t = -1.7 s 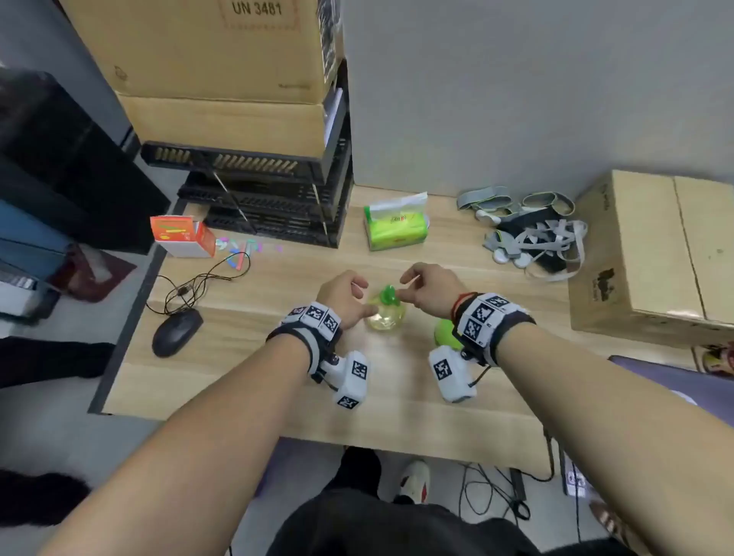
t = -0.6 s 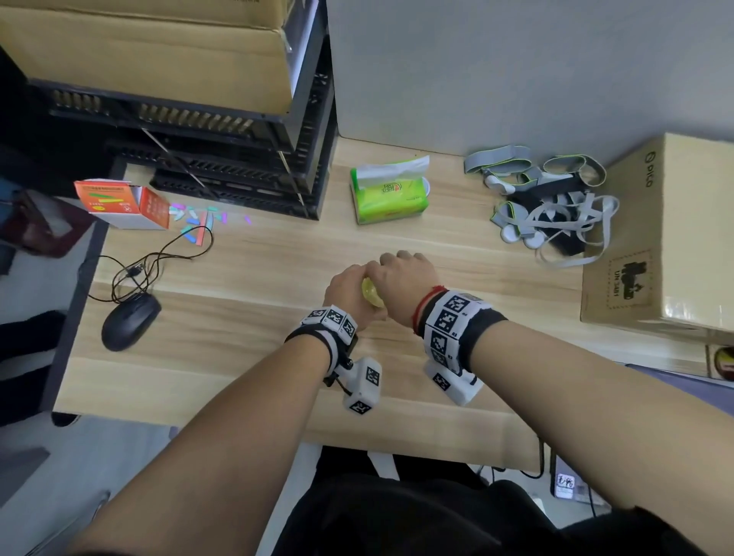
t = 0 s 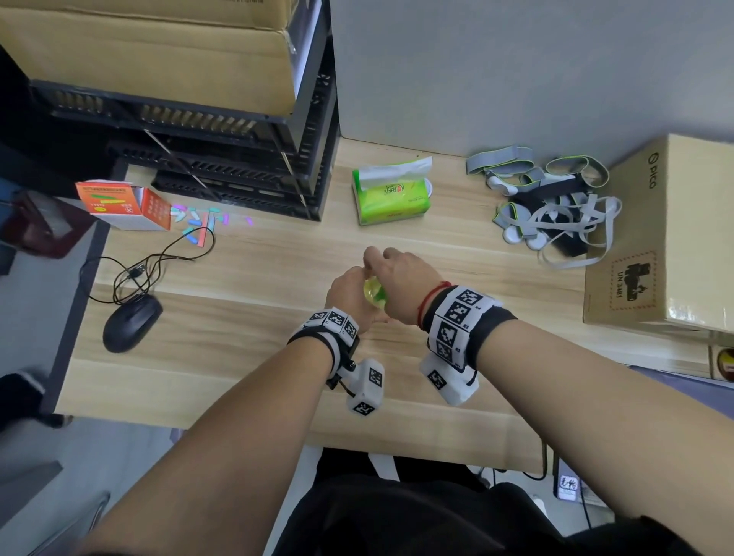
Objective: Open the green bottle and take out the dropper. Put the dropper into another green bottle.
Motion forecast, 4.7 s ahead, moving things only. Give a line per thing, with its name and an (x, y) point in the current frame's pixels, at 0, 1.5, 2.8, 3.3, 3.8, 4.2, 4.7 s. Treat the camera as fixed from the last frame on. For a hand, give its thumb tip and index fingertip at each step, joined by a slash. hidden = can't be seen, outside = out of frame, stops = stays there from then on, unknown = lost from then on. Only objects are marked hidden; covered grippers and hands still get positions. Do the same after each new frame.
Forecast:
green pump dropper: (380, 295) (440, 270) (478, 331) (474, 323) (477, 320) (475, 319) (489, 296)
bright green round bottle: (452, 331) (452, 331) (466, 329) (464, 326) (465, 325) (463, 325) (478, 304)
left hand: (391, 313)/(376, 281) (406, 319)/(385, 268) (473, 355)/(466, 310) (475, 353)/(464, 309) (476, 356)/(465, 310) (469, 356)/(464, 311) (473, 342)/(463, 281)
right hand: (390, 303)/(377, 270) (421, 286)/(424, 264) (489, 335)/(475, 321) (467, 341)/(479, 316) (470, 326)/(493, 320) (472, 322)/(485, 320) (481, 304)/(494, 296)

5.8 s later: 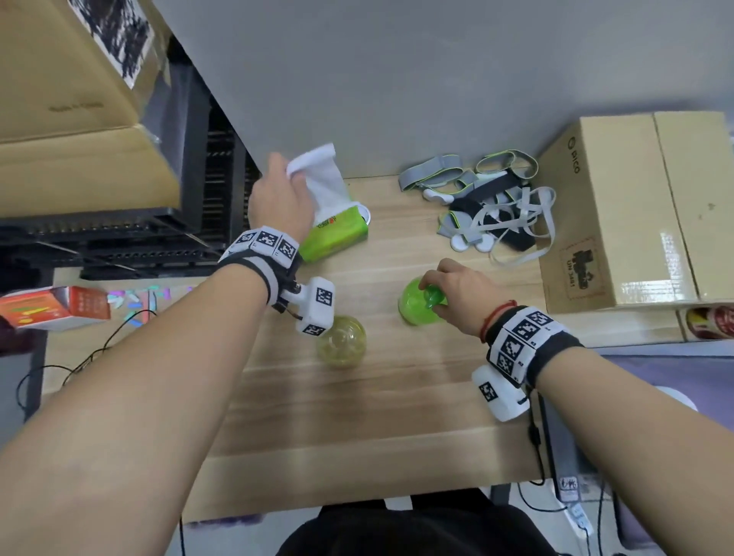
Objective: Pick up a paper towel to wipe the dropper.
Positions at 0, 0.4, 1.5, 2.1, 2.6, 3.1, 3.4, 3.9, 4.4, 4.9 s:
green pump dropper: (434, 296) (434, 294) (434, 307) (432, 306) (434, 309) (435, 311) (435, 311) (440, 307) stops
bright green round bottle: (420, 302) (443, 333) stops
white paper towel: (321, 180) (386, 285) (426, 336) (426, 336) (424, 334) (422, 331) (428, 329) (412, 341) (417, 331) (418, 334)
left hand: (295, 170)/(286, 174) (368, 271)/(379, 284) (407, 316)/(414, 316) (415, 323)/(416, 318) (406, 323)/(415, 319) (404, 315)/(414, 318) (415, 305)/(425, 314) (399, 324)/(413, 328) (398, 342)/(416, 308) (415, 302)/(428, 320)
right hand: (437, 306)/(424, 286) (463, 280)/(437, 273) (425, 286)/(431, 294) (425, 286)/(430, 295) (425, 289)/(432, 297) (425, 289)/(432, 295) (425, 290)/(432, 295) (434, 343)/(422, 343) (445, 328)/(433, 319) (448, 302)/(429, 311)

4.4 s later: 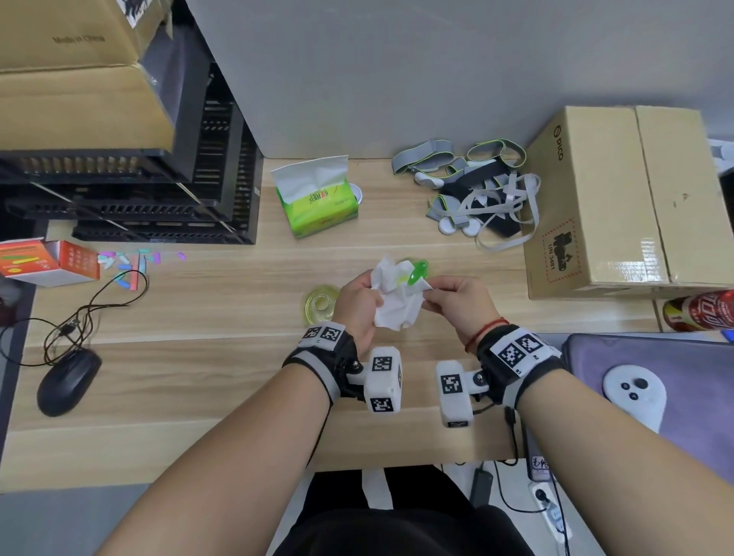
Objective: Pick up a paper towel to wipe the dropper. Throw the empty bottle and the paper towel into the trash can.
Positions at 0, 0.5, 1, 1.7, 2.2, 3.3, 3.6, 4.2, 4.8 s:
clear yellowish round bottle: (321, 305) (321, 305) (321, 305) (321, 305) (321, 305) (321, 305) (321, 305) (278, 336) outside
white paper towel: (397, 293) (398, 295) (423, 290) (416, 291) (400, 300) (316, 270) (262, 299) (209, 372) outside
left hand: (379, 308)/(398, 275) (397, 267)/(409, 287) (432, 277)/(418, 274) (425, 281)/(415, 274) (424, 292)/(403, 283) (333, 266)/(324, 262) (262, 296)/(272, 286) (199, 364)/(219, 364) outside
right hand: (425, 297)/(415, 288) (429, 270)/(410, 279) (443, 285)/(421, 291) (423, 284)/(409, 268) (415, 289)/(404, 269) (427, 301)/(409, 257) (363, 304)/(347, 256) (278, 368)/(273, 308) outside/(81, 533)

